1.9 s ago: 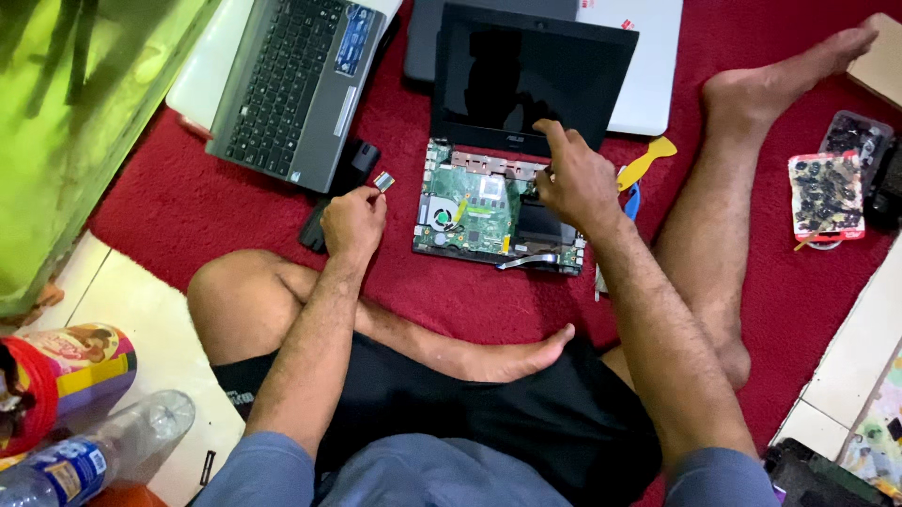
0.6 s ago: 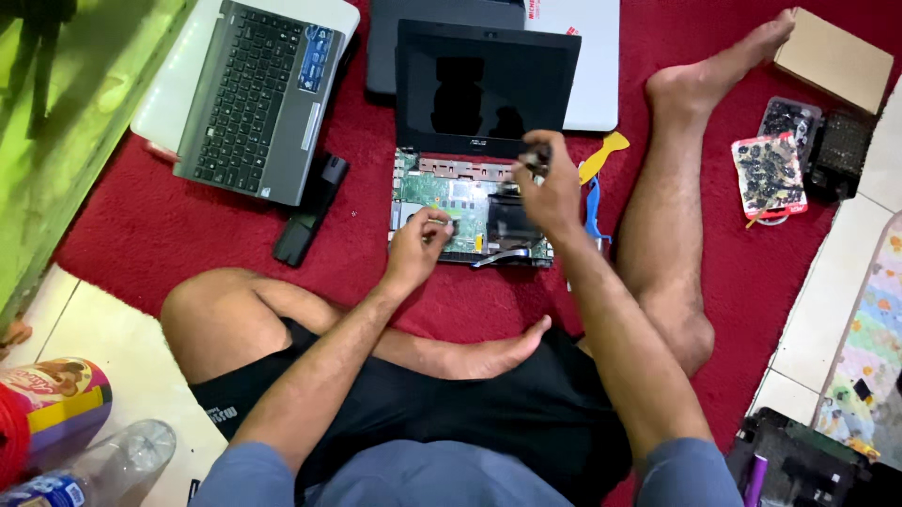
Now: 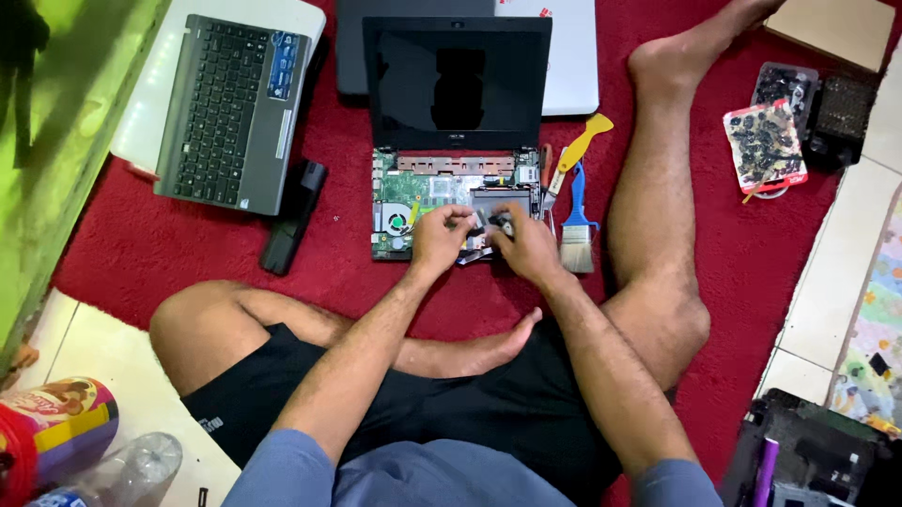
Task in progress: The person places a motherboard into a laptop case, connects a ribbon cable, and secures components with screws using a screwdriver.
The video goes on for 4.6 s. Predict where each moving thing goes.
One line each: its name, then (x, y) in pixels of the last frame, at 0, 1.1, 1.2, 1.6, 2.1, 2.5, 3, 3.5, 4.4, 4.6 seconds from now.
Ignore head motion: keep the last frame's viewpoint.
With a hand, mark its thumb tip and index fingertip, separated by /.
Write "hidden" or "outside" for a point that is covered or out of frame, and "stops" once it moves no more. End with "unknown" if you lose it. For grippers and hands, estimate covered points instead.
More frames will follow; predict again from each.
black and silver precision screwdriver: (502, 221) (477, 237) (477, 236) (482, 232) (493, 219) (502, 213) (509, 215) (518, 217) stops
left hand: (475, 221)/(474, 215) (464, 246)/(466, 227) (465, 245)/(466, 227) (465, 240)/(466, 228) (463, 243)/(465, 230) (321, 223)/(325, 217) (336, 224)/(337, 219) (329, 218)/(331, 213) (453, 237)/(453, 238) (452, 232)/(453, 233)
right hand: (489, 235)/(491, 212) (479, 248)/(474, 232) (476, 249)/(474, 232) (483, 242)/(478, 236) (483, 238)/(482, 224) (485, 221)/(487, 210) (487, 221)/(486, 209) (498, 213)/(497, 207) (503, 224)/(503, 223) (504, 219)/(502, 218)

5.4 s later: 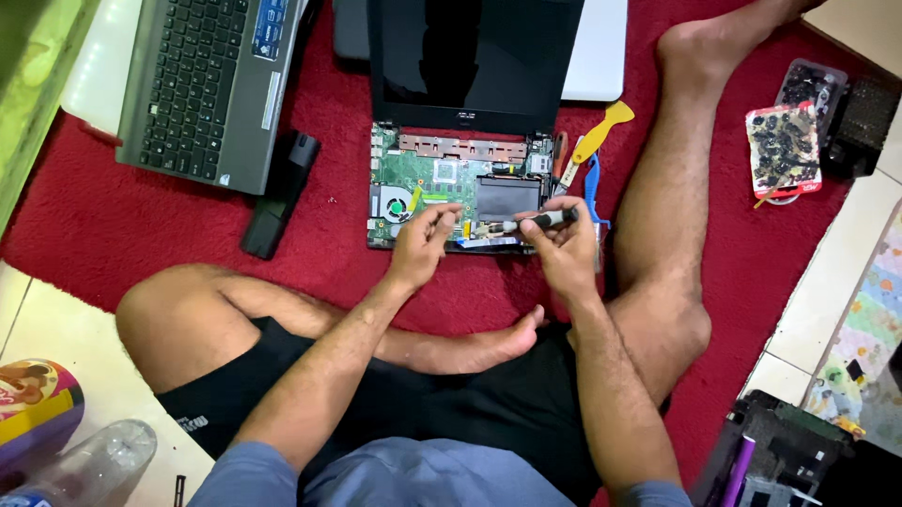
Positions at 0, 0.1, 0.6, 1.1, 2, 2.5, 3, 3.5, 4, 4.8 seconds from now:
black and silver precision screwdriver: (536, 221) (546, 219) (537, 233) (530, 241) (510, 242) (508, 244) (495, 238) (502, 237) (498, 233) (495, 295)
left hand: (452, 215)/(461, 210) (460, 235)/(473, 215) (476, 284)/(486, 255) (477, 289)/(484, 255) (475, 288)/(483, 258) (473, 284)/(478, 258) (474, 283)/(473, 262) (457, 248)/(465, 231) (457, 247)/(467, 232) (470, 255)/(476, 246)
right hand: (525, 222)/(549, 205) (537, 219)/(562, 205) (519, 236)/(547, 223) (505, 242)/(526, 231) (489, 244)/(501, 236) (500, 242)/(494, 249) (481, 243)/(487, 233) (485, 251)/(474, 203) (483, 243)/(485, 223) (493, 255)/(503, 253)

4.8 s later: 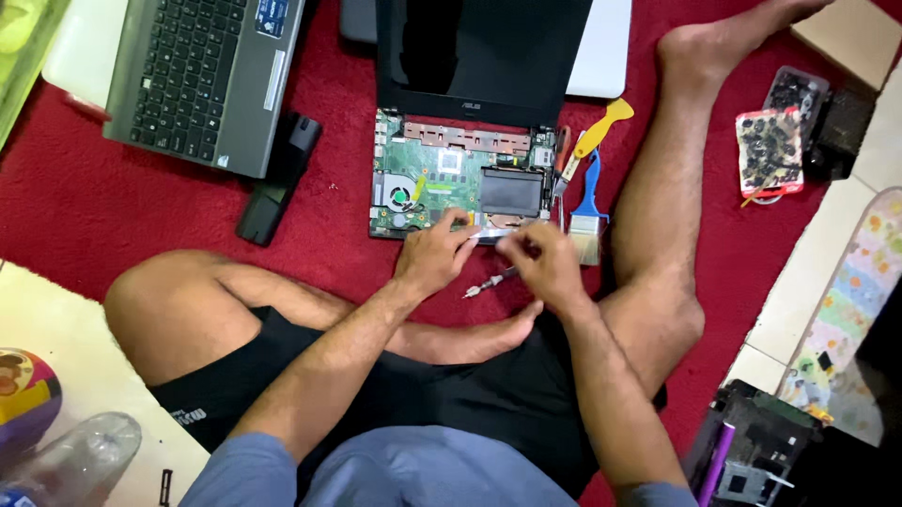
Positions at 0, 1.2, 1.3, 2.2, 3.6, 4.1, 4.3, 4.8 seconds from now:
black and silver precision screwdriver: (493, 280) (493, 280) (493, 280) (493, 280) (493, 280) (474, 287) (474, 260) (469, 255)
white ribbon cable with blue tip: (492, 232) (499, 234) (499, 234) (501, 233) (500, 242) (500, 242) (487, 241) (474, 232)
left hand: (474, 244)/(479, 235) (478, 214)/(473, 164) (479, 215)/(473, 165) (481, 218)/(474, 169) (474, 215)/(479, 176) (404, 218)/(414, 200) (433, 223)/(440, 215) (449, 221)/(450, 216)
right hand: (497, 245)/(506, 242) (495, 225)/(494, 223) (495, 225)/(495, 224) (494, 225)/(495, 225) (495, 227)/(500, 222) (490, 289)/(483, 278) (479, 268)/(475, 247) (479, 236)/(470, 238)

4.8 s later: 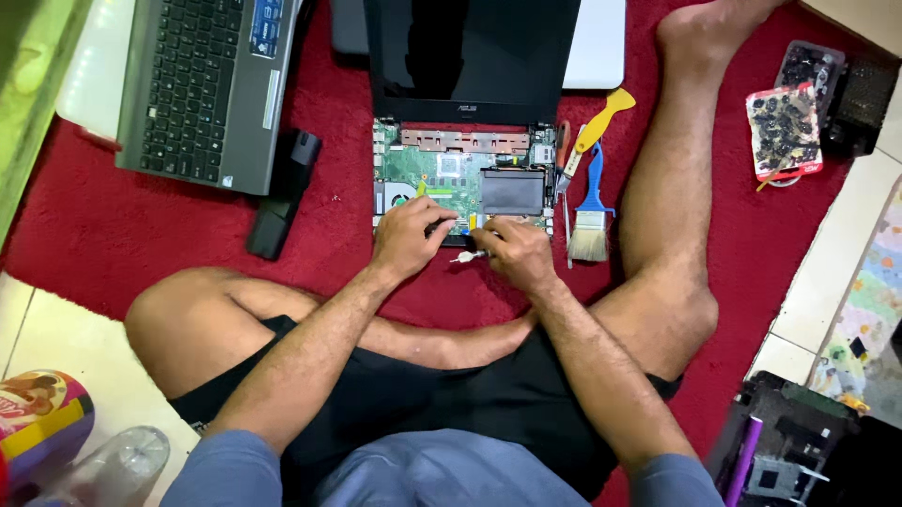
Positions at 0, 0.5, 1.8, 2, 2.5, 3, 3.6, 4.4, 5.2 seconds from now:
black and silver precision screwdriver: (476, 255) (472, 252) (485, 228) (496, 221) (506, 216) stops
left hand: (454, 222)/(455, 217) (456, 226)/(456, 221) (462, 231)/(459, 222) (462, 230)/(461, 227) (462, 233)/(458, 232) (338, 199)/(343, 200) (341, 202)/(338, 203) (335, 190)/(332, 189) (335, 182)/(331, 189)
right hand: (485, 235)/(477, 238) (485, 233)/(471, 234) (478, 234)/(474, 219) (481, 221)/(483, 209) (489, 222)/(493, 207) stops

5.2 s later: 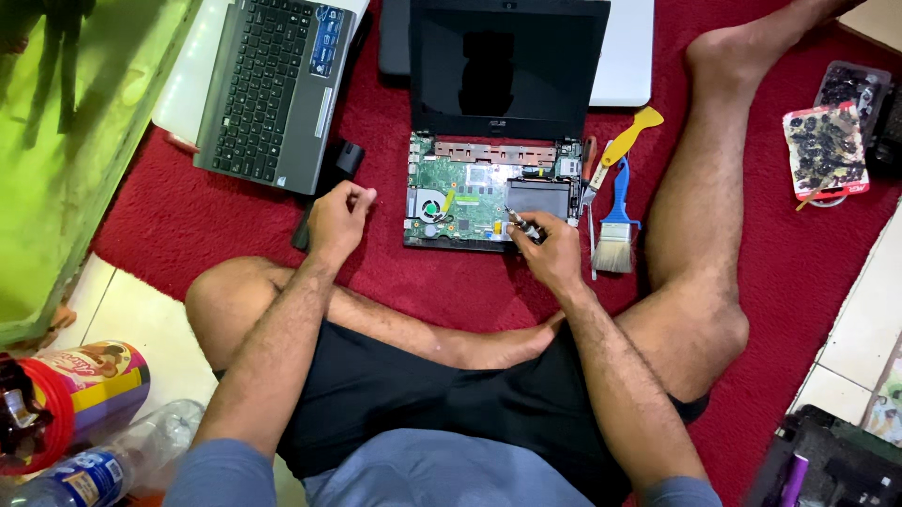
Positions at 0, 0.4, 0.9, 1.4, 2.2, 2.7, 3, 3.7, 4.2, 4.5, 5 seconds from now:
black and silver precision screwdriver: (527, 225) (524, 222) (474, 233) (469, 218) (463, 209) (451, 216) (431, 218) (422, 207) (416, 200) stops
left hand: (371, 191)/(368, 198) (379, 203)/(383, 213) (422, 207)/(423, 212) (414, 201)/(416, 202) (412, 199)/(415, 202) (393, 212)/(401, 212) (404, 234)/(408, 231) (400, 233)/(406, 227) (374, 206)/(382, 197) (382, 208)/(390, 205) (384, 206)/(380, 203)
right hand: (509, 230)/(515, 217) (521, 232)/(517, 205) (464, 234)/(466, 225) (461, 219)/(462, 212) (454, 216)/(459, 208) (430, 217)/(439, 214) (420, 221)/(426, 214) (399, 222)/(406, 218) (395, 218)/(403, 217) (406, 227)/(386, 199) (408, 226)/(393, 205)

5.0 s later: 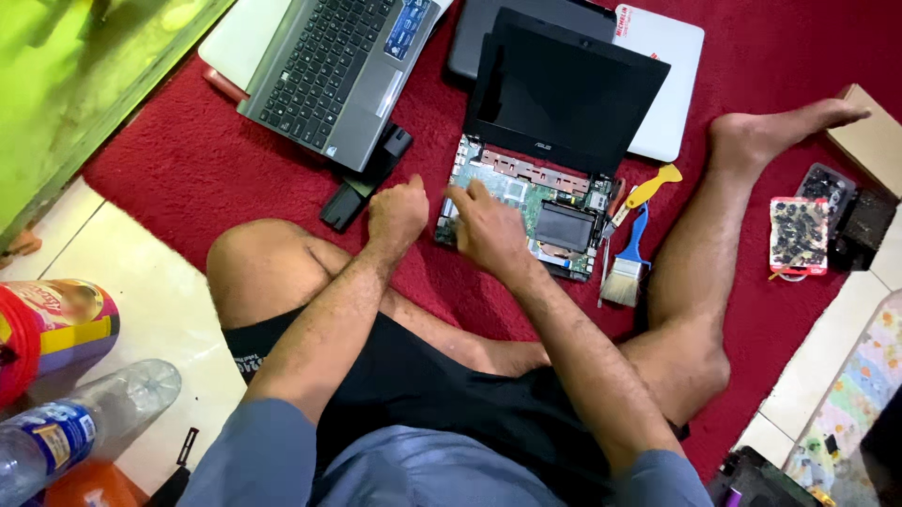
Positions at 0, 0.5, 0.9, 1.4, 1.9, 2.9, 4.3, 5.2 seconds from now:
black and silver precision screwdriver: (471, 197) (471, 202) (471, 206) (530, 208) (526, 191) (510, 202) hidden hidden
left hand: (418, 195)/(413, 191) (441, 204)/(442, 199) (446, 205)/(448, 201) (461, 202)/(464, 196) (457, 189)/(459, 185) (454, 197)/(460, 192) (398, 180)/(404, 174) (409, 171)/(406, 176)
right hand: (458, 221)/(449, 197) (447, 222)/(446, 207) (458, 217)/(466, 177) (527, 205)/(555, 198) (519, 188)/(546, 180) (497, 204)/(511, 192) (462, 216)/(467, 213) (465, 220)/(464, 208)

